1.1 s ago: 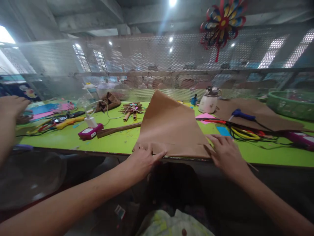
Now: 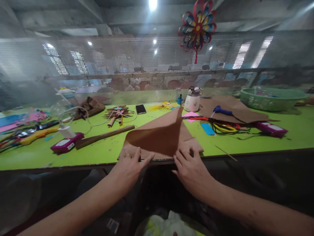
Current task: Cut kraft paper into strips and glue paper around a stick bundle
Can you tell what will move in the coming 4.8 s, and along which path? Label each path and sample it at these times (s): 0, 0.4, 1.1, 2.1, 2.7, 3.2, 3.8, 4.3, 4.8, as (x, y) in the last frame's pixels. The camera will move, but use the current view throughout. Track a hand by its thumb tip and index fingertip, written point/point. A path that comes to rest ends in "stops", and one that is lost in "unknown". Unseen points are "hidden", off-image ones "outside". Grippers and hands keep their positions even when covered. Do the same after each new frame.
left hand: (133, 170)/(153, 154) (131, 169)/(153, 154) (133, 170)/(152, 154) (132, 181)/(142, 160) (155, 181)/(152, 158) (133, 177)/(131, 159) (129, 174)/(128, 155) unknown
right hand: (173, 169)/(173, 158) (196, 166)/(196, 155) (194, 161)/(193, 153) (171, 174)/(164, 161) (154, 179)/(152, 159) (199, 171)/(199, 156) (204, 153)/(201, 149) (198, 144)/(194, 139) (195, 137)/(193, 135)

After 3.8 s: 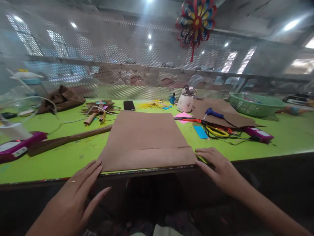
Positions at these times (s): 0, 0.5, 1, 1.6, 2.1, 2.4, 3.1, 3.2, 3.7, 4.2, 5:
brown kraft paper sheet: (146, 140) (148, 139) (149, 137) (144, 133) stops
right hand: (198, 163)/(194, 157) (192, 151)/(187, 145) (188, 143)/(185, 141) (186, 142)/(188, 145) (182, 143)/(182, 144) (182, 142)/(180, 139) (182, 145)/(180, 140) (183, 146)/(180, 140) (188, 146)/(184, 142) (173, 159)/(170, 146) (187, 171)/(190, 152)

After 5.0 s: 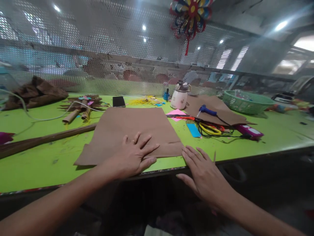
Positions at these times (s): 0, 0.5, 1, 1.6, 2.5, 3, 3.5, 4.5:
left hand: (155, 159)/(159, 146) (155, 160)/(160, 146) (155, 162)/(159, 150) (165, 192)/(158, 159) (110, 199)/(110, 164) (120, 193)/(124, 165) (103, 199)/(99, 169) (87, 193)/(85, 170)
right hand: (178, 174)/(182, 153) (154, 177)/(156, 152) (157, 179)/(159, 157) (166, 176)/(159, 162) (181, 172)/(182, 157) (117, 202)/(124, 164) (160, 183)/(160, 159) (184, 173)/(184, 157)

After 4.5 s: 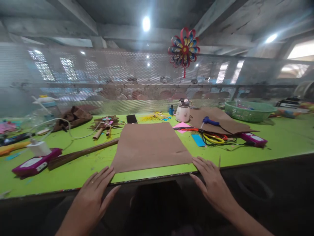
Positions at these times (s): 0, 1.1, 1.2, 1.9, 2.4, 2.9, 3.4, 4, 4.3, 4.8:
red and black utility knife: (186, 129) (186, 129) (186, 129) (184, 127) (193, 112) (197, 146) (211, 160) (212, 161) (211, 163) (209, 165)
left hand: (119, 190)/(117, 172) (171, 169)/(169, 171) (172, 170)/(171, 169) (169, 167)/(168, 167) (181, 159)/(177, 155) (178, 154)/(177, 156) (181, 153)/(180, 153) (185, 155)/(187, 157) stops
right hand: (193, 176)/(192, 163) (196, 178)/(192, 161) (197, 179)/(193, 162) (187, 129)/(185, 129) (194, 118)/(193, 117) (203, 151)/(196, 145) (215, 164)/(205, 157) (216, 165)/(206, 159) (216, 167)/(205, 161) (213, 168)/(203, 162)

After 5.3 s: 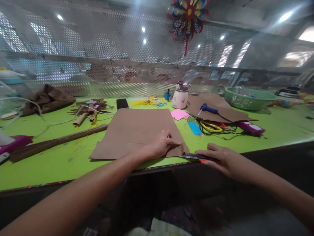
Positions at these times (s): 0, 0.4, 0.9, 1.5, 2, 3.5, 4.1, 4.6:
brown kraft paper sheet: (141, 132) (141, 132) (141, 132) (145, 135) (143, 136) (145, 141) stops
red and black utility knife: (197, 157) (195, 158) (190, 156) (203, 160) (197, 160) (194, 168) (190, 167) (190, 171)
left hand: (178, 144)/(180, 146) (178, 144)/(179, 145) (178, 143)/(178, 144) (170, 155)/(172, 158) (165, 155)/(172, 155) (168, 159)/(170, 157) (149, 162)/(158, 159) (149, 162)/(158, 160)
right hand: (203, 161)/(194, 153) (203, 161)/(193, 155) (196, 160)/(187, 152) (208, 164)/(196, 156) (201, 164)/(192, 157) (202, 174)/(192, 164) (192, 172)/(185, 164) (198, 179)/(187, 169)

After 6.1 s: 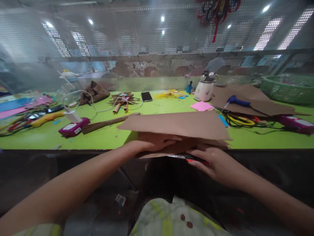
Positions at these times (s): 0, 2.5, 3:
red and black utility knife: (187, 157) (225, 116) (183, 113)
right hand: (192, 162)/(186, 154) (228, 120)/(225, 116) (182, 118)/(179, 115)

